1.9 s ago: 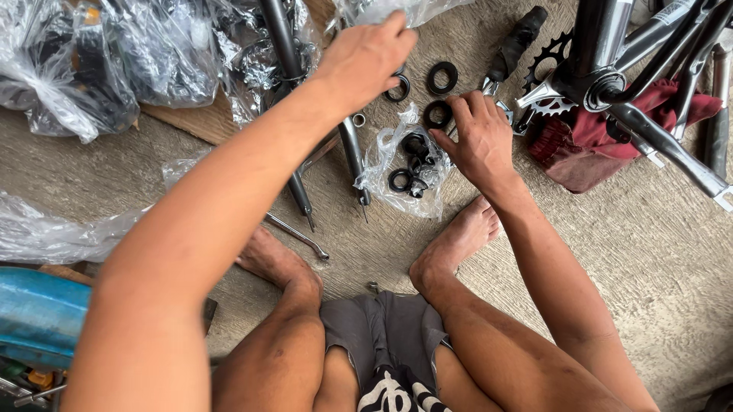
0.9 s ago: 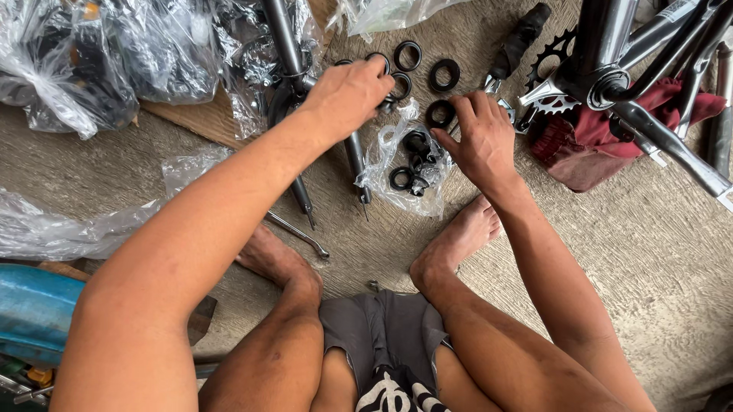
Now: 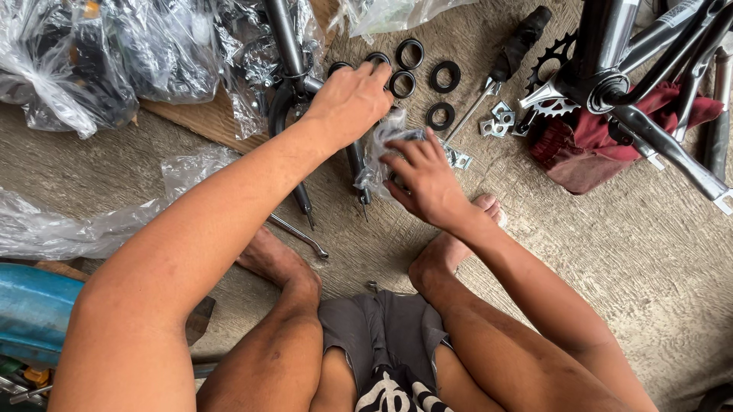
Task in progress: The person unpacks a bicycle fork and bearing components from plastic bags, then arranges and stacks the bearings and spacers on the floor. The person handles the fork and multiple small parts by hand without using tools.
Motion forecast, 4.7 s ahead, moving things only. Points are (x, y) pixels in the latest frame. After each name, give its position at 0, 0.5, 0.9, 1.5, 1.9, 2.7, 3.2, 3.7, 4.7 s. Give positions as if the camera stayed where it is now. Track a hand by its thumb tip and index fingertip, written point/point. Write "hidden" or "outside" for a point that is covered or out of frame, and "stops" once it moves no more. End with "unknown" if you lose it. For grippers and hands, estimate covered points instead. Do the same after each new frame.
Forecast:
small clear plastic bag: (387, 149) (405, 161) (408, 164) (398, 164) (398, 183) (398, 183) (406, 162) (409, 164) (413, 170)
left hand: (369, 100)/(370, 96) (382, 120)/(388, 109) (386, 130)/(395, 116) (388, 100)/(396, 82) (354, 102)/(349, 68) (378, 99)/(387, 36) (378, 186)/(381, 174) (370, 191)/(363, 173) (377, 200)/(376, 171)
right hand: (382, 181)/(379, 153) (377, 202)/(380, 190) (377, 215)/(382, 205) (382, 208)/(385, 195) (405, 145)/(410, 108) (393, 154)/(398, 105) (404, 194)/(402, 182) (434, 182)/(417, 155) (432, 197)/(432, 172)

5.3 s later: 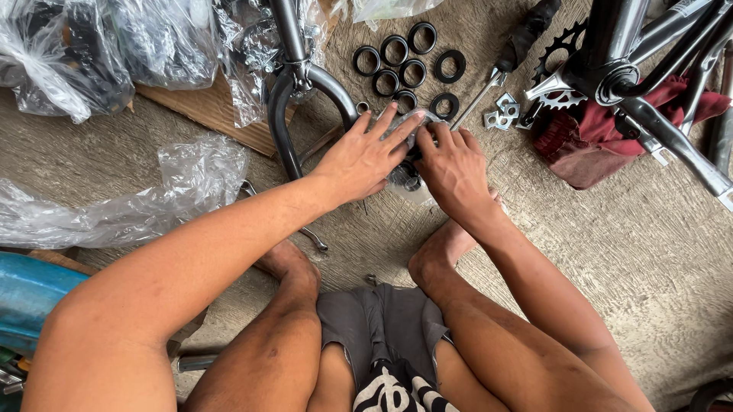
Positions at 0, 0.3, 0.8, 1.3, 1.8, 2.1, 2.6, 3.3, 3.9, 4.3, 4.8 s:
small clear plastic bag: (411, 162) (408, 163) (402, 158) (398, 155) (423, 173) (424, 173) (433, 171) (418, 164) (412, 166) (426, 167) (421, 168)
bunch of black rings: hidden hidden hidden hidden (483, 105) (470, 50) (438, 26) stops
left hand: (381, 181)/(396, 142) (380, 181)/(404, 128) (374, 174)/(392, 127) (372, 172)/(390, 129) (372, 174)/(383, 160) (373, 175)/(384, 160) (401, 174)/(406, 165) (391, 164)/(392, 156) (393, 213)/(389, 204) (405, 193)/(405, 185) (416, 194)/(407, 182)
right hand: (417, 163)/(422, 130) (401, 154)/(411, 119) (405, 158)/(410, 132) (406, 159)/(398, 134) (463, 128)/(462, 111) (452, 74)/(465, 35) (472, 106)/(466, 61) (424, 199)/(406, 184) (429, 217)/(421, 209) (444, 184)/(458, 184) (441, 207)/(451, 185)

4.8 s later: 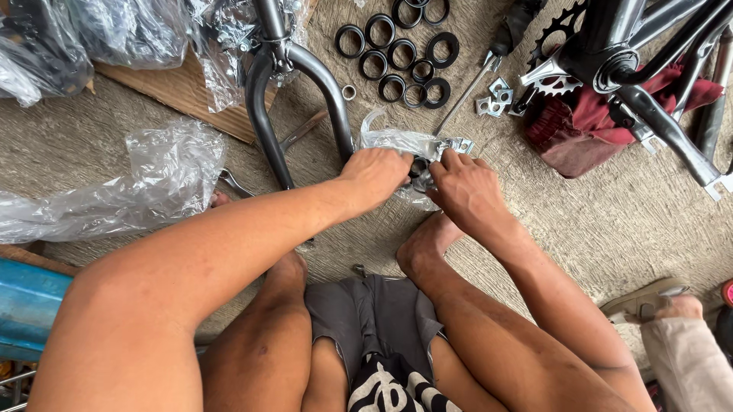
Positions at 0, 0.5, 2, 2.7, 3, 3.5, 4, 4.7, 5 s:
small clear plastic bag: (410, 154) (421, 169) (415, 144) (422, 151) (417, 147) (417, 161) (395, 137) (380, 181) (378, 209)
small black cap ring: hidden hidden hidden (460, 166) (454, 183) (473, 157) (469, 164) hidden hidden
left hand: (404, 181)/(395, 169) (400, 179)/(400, 170) (414, 171)/(418, 167) (393, 175)/(394, 170) (401, 175)/(397, 174) (406, 185)/(406, 171) (389, 189)/(394, 157) (370, 220)/(374, 192) (376, 188)/(372, 182)
right hand: (430, 195)/(440, 172) (451, 190)/(454, 183) (439, 158)/(447, 153) (470, 184)/(456, 168) (435, 178)/(435, 189) (461, 164)/(469, 158) (474, 172)/(475, 172) (393, 184)/(388, 168) (393, 182)/(392, 174)

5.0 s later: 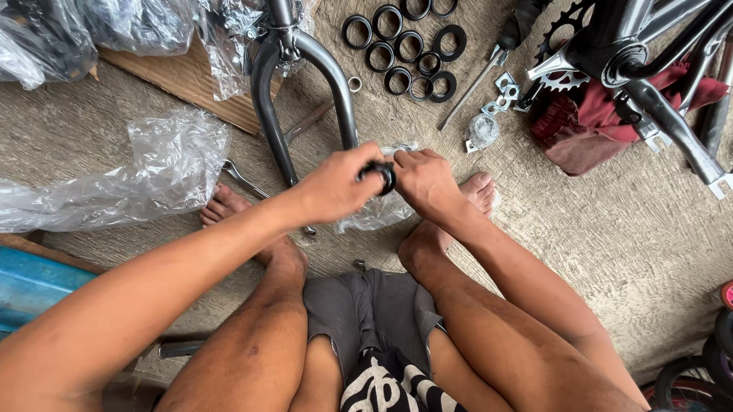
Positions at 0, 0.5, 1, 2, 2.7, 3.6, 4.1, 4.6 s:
small clear plastic bag: (380, 204) (377, 193) (394, 182) (433, 150) (428, 184) (402, 199) stops
black headset cup: hidden (382, 134) (385, 140) (389, 161) (392, 173) (374, 161) (384, 139) (378, 142)
thin dark ring: hidden hidden hidden hidden (451, 177) (458, 116) (410, 116) (407, 114)
thin black ring: hidden hidden hidden (409, 138) (410, 155) (382, 141) (386, 115) (377, 115)
small black cap ring: hidden hidden hidden hidden (487, 180) hidden hidden (443, 135)
left hand: (379, 182)/(375, 177) (372, 128)/(388, 131) (375, 126)/(398, 139) (393, 162)/(409, 165) (386, 173)/(407, 169) (370, 163)/(375, 154) (378, 150)/(377, 119) (368, 156)/(362, 111)
right hand: (396, 177)/(394, 169) (399, 172)/(394, 162) (415, 156)/(414, 149) (438, 148)/(454, 145) (459, 188)/(459, 184) (470, 123)/(468, 125) (423, 118)/(418, 115) (429, 141)/(429, 121)

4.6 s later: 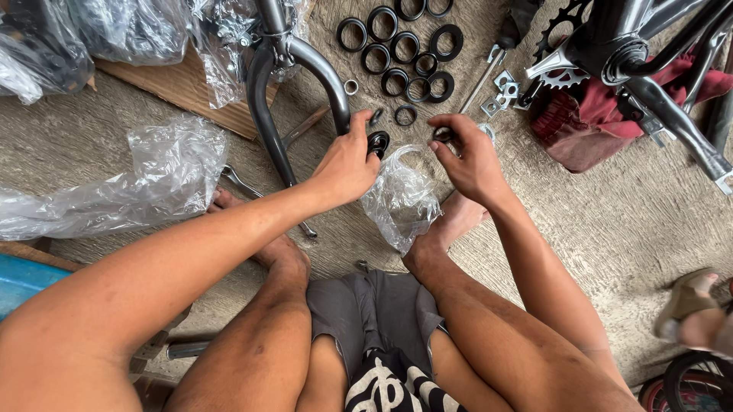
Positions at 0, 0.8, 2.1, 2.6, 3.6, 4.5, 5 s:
black headset cup: (378, 143) (366, 153) (370, 149) (376, 142) (383, 140) (389, 124) (385, 143)
small black cap ring: (442, 135) (418, 148) (417, 146) hidden hidden (418, 149) (418, 149)
left hand: (368, 158)/(361, 112) (372, 159)/(372, 147) (352, 164)/(353, 145) (354, 151)/(357, 140) (380, 164)/(391, 125) (383, 146)/(386, 105) (378, 152)/(385, 125)
right hand: (429, 142)/(428, 122) (428, 149)/(429, 127) (417, 147)/(420, 135) (407, 152)/(413, 145) (393, 133)/(391, 122) (400, 145)/(405, 132) (389, 167)/(392, 157)

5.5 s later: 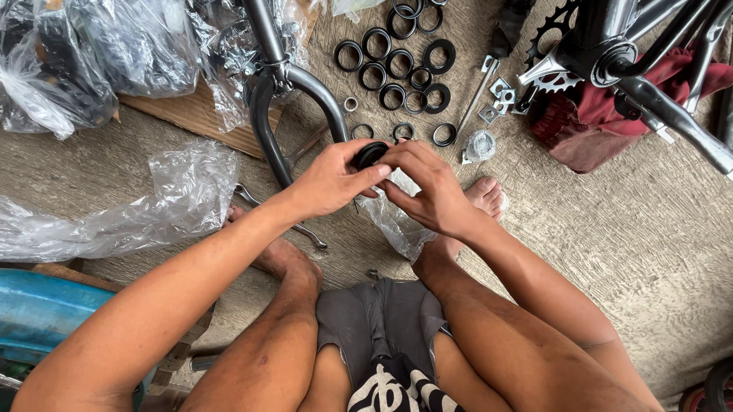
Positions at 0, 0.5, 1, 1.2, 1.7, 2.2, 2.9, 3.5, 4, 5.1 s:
wide flat black ring: (439, 56) (434, 56) (394, 137) (380, 141) (360, 157) (371, 148) (373, 168) (361, 175) (364, 178) hidden
flat black ring: (435, 98) (435, 98) (435, 98) (435, 98) (439, 101) (396, 154) (388, 156) hidden hidden hidden
black headset cup: (371, 156) (365, 150) (375, 141) (377, 145) (357, 159) (369, 148) (370, 172) (358, 176) (359, 180) (369, 164)
left hand: (384, 168)/(392, 157) (368, 151)/(375, 148) (362, 122)/(386, 137) (367, 114)/(391, 135) (363, 131)/(370, 149) (364, 118)/(387, 137) (375, 140)/(393, 155) (370, 149)/(412, 153) (374, 137)/(414, 140) (376, 142)/(389, 137)
right hand: (390, 185)/(387, 166) (438, 71)/(437, 25) (395, 159)/(408, 116) (390, 164)/(401, 120) (431, 109)/(448, 79) (404, 170)/(407, 159) (396, 171)/(395, 148) (455, 146)/(446, 129) (386, 197)/(386, 145) (416, 173)/(406, 137)

